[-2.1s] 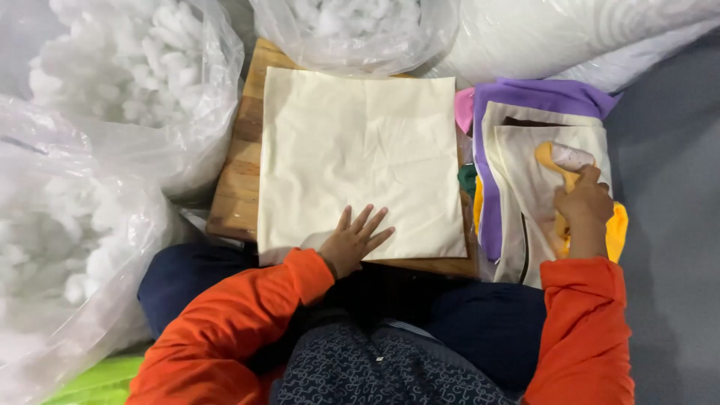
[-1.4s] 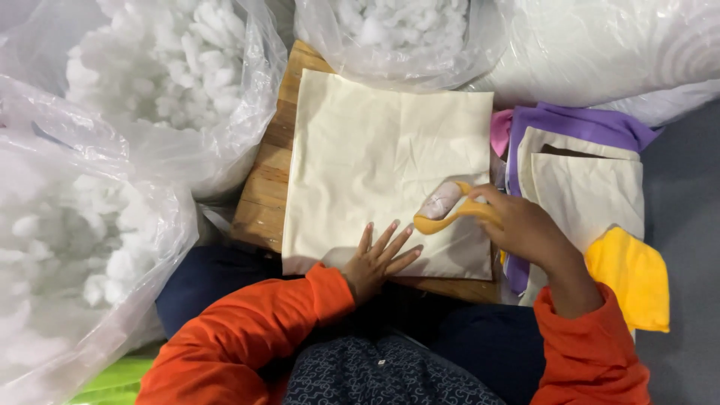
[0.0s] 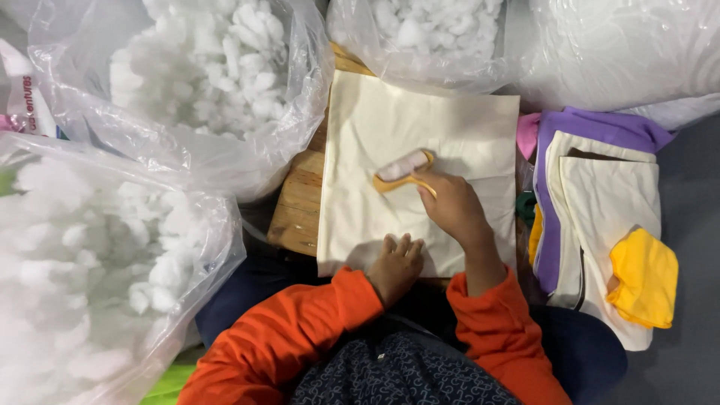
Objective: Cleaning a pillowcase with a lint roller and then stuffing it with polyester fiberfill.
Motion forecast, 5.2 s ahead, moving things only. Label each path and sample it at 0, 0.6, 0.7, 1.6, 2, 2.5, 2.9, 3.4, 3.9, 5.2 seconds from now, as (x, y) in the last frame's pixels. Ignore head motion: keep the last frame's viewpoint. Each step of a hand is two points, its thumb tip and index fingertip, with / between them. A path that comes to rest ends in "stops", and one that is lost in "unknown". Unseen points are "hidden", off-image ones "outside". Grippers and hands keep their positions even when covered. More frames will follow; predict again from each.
lint roller with yellow handle: (408, 175) (383, 145) (409, 185) (416, 209) (392, 233) (399, 239) (463, 232) (436, 106) (478, 286) (498, 272)
left hand: (415, 271)/(421, 256) (383, 228)/(373, 219) (362, 199)/(350, 185) (326, 174)/(328, 149) (337, 171)/(342, 149) (354, 176)/(357, 154) (397, 256)/(403, 215) (393, 245)/(399, 212) (400, 235)/(407, 210) (412, 255)/(416, 215)
right hand: (419, 187)/(411, 180) (395, 153)/(385, 150) (422, 198)/(413, 192) (426, 226)/(416, 216) (406, 251)/(395, 242) (412, 261)/(403, 251) (472, 245)/(466, 238) (453, 114)/(445, 111) (492, 294)/(483, 288) (511, 287)/(500, 273)

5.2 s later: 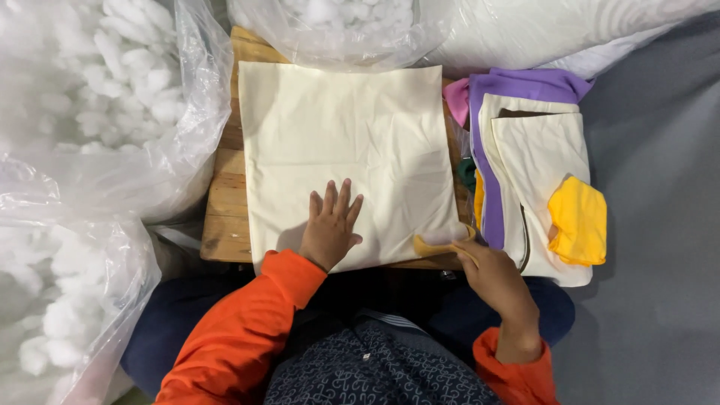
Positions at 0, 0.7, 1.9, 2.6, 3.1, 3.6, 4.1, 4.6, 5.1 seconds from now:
cream pillowcase: (349, 165) (349, 165) (349, 165) (349, 165) (358, 158) (442, 331) (390, 198) (356, 191) (362, 170)
lint roller with yellow handle: (447, 243) (408, 109) (371, 116) (442, 201) (481, 183) outside (630, 126) (398, 170) (396, 113)
left hand: (362, 240)/(360, 199) (362, 242)/(360, 200) (352, 232)/(345, 190) (356, 248)/(378, 222) (303, 211)/(307, 210) (206, 269)/(203, 249) (249, 78)/(265, 48) (325, 211)/(316, 161) (323, 186)/(312, 147)
right hand: (460, 255)/(449, 244) (419, 121)/(414, 113) (380, 129)/(375, 118) (450, 225)/(463, 219) (469, 218)/(486, 217) (656, 317)/(679, 326) (557, 142)/(566, 158) (408, 197)/(418, 191) (405, 139)/(417, 131)

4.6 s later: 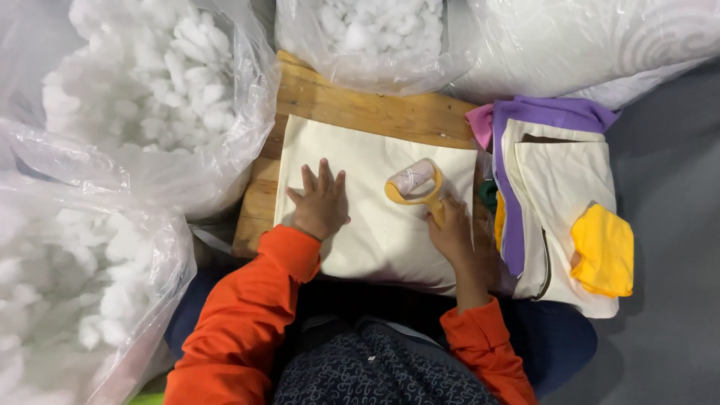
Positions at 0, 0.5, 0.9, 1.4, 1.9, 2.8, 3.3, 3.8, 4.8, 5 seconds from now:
cream pillowcase: (377, 205) (384, 186) (373, 177) stops
lint roller with yellow handle: (419, 188) (419, 134) (408, 211) (311, 120) (406, 247) (370, 194) (371, 172) (347, 124) (372, 105) (373, 110)
left hand: (346, 223)/(341, 175) (346, 199)/(338, 162) (334, 225)/(334, 186) (337, 236)/(343, 218) (333, 235)/(335, 237) (329, 232)/(330, 234) (337, 230)/(342, 219) (334, 234)/(341, 220) (362, 248)/(366, 203) (362, 248)/(366, 204)
right hand: (427, 214)/(436, 209) (426, 159)/(439, 152) (432, 241)/(426, 210) (329, 131)/(321, 124) (425, 258)/(417, 248) (389, 211)/(383, 203) (388, 185)/(380, 175) (363, 135)/(352, 124) (387, 111)/(381, 101) (387, 115)/(381, 107)

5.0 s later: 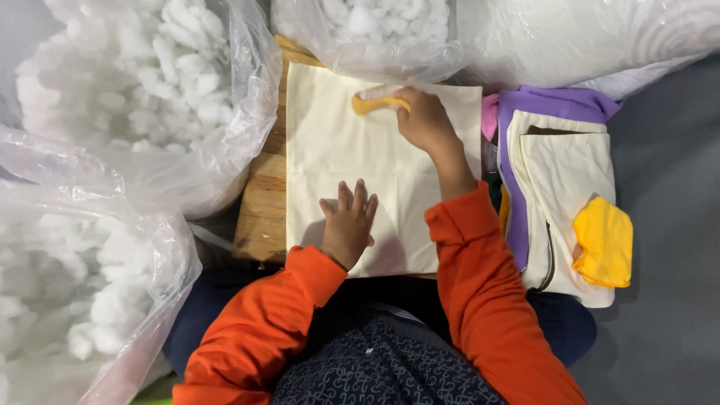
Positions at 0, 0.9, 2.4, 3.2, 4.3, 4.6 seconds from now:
lint roller with yellow handle: (382, 101) (419, 117) (455, 107) (448, 135) (437, 177) (401, 93)
left hand: (370, 244)/(373, 200) (384, 254)/(388, 209) (389, 262)/(402, 228) (391, 253)/(391, 209) (382, 254)/(380, 206) (384, 255)/(381, 206)
right hand: (397, 107)/(391, 98) (426, 128)/(422, 121) (467, 114)/(461, 105) (458, 149)/(446, 138) (445, 198)/(439, 181) (413, 95)/(409, 89)

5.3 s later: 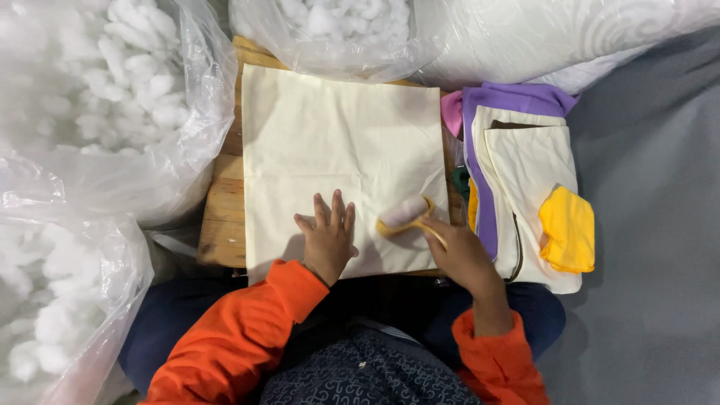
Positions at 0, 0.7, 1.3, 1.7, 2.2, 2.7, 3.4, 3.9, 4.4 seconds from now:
cream pillowcase: (344, 177) (344, 177) (344, 177) (344, 177) (371, 178) (414, 162) (389, 134) (408, 139) (385, 137)
lint roller with yellow handle: (408, 220) (378, 172) (520, 171) (519, 168) (527, 170) stops
left hand: (356, 255)/(351, 208) (354, 255)/(350, 210) (332, 219)/(318, 176) (277, 220)/(264, 168) (382, 203)/(376, 185) (402, 130)/(428, 103) (365, 134)/(267, 88) (342, 117)/(335, 95) (345, 120)/(296, 64)
right hand: (427, 234)/(417, 222) (394, 193)/(385, 180) (520, 199)/(528, 181) (489, 192)/(499, 181) (407, 258)/(410, 225) (490, 161)/(476, 141) (504, 151)/(523, 133) (523, 120)/(504, 109) (464, 158)/(495, 112)

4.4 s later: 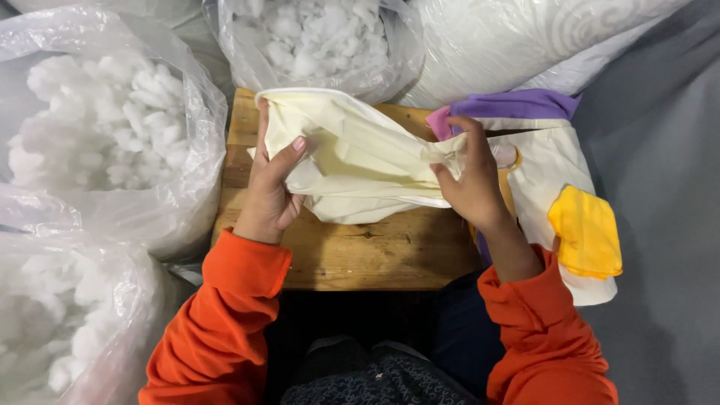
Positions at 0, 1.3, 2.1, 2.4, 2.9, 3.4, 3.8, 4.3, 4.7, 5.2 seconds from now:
cream pillowcase: (366, 158) (362, 168) (376, 149) (386, 153) (368, 146) (383, 157) (390, 161) (360, 157) (377, 178) (355, 193)
left hand: (300, 141)/(264, 102) (262, 123)/(276, 117) (275, 128)/(291, 122) (276, 135)/(283, 118) (203, 112)/(238, 83) (302, 158)/(292, 144) (312, 148)/(313, 138) (272, 135)/(251, 86) (276, 168)/(300, 172) (330, 221)/(323, 146)
right hand: (433, 166)/(449, 119) (468, 139)/(466, 143) (502, 122)/(480, 127) (504, 126)/(484, 127) (482, 156)/(476, 118) (482, 133)/(484, 131) (485, 136)/(476, 124) (442, 181)/(458, 132) (458, 159)/(464, 146) (388, 180)/(379, 175)

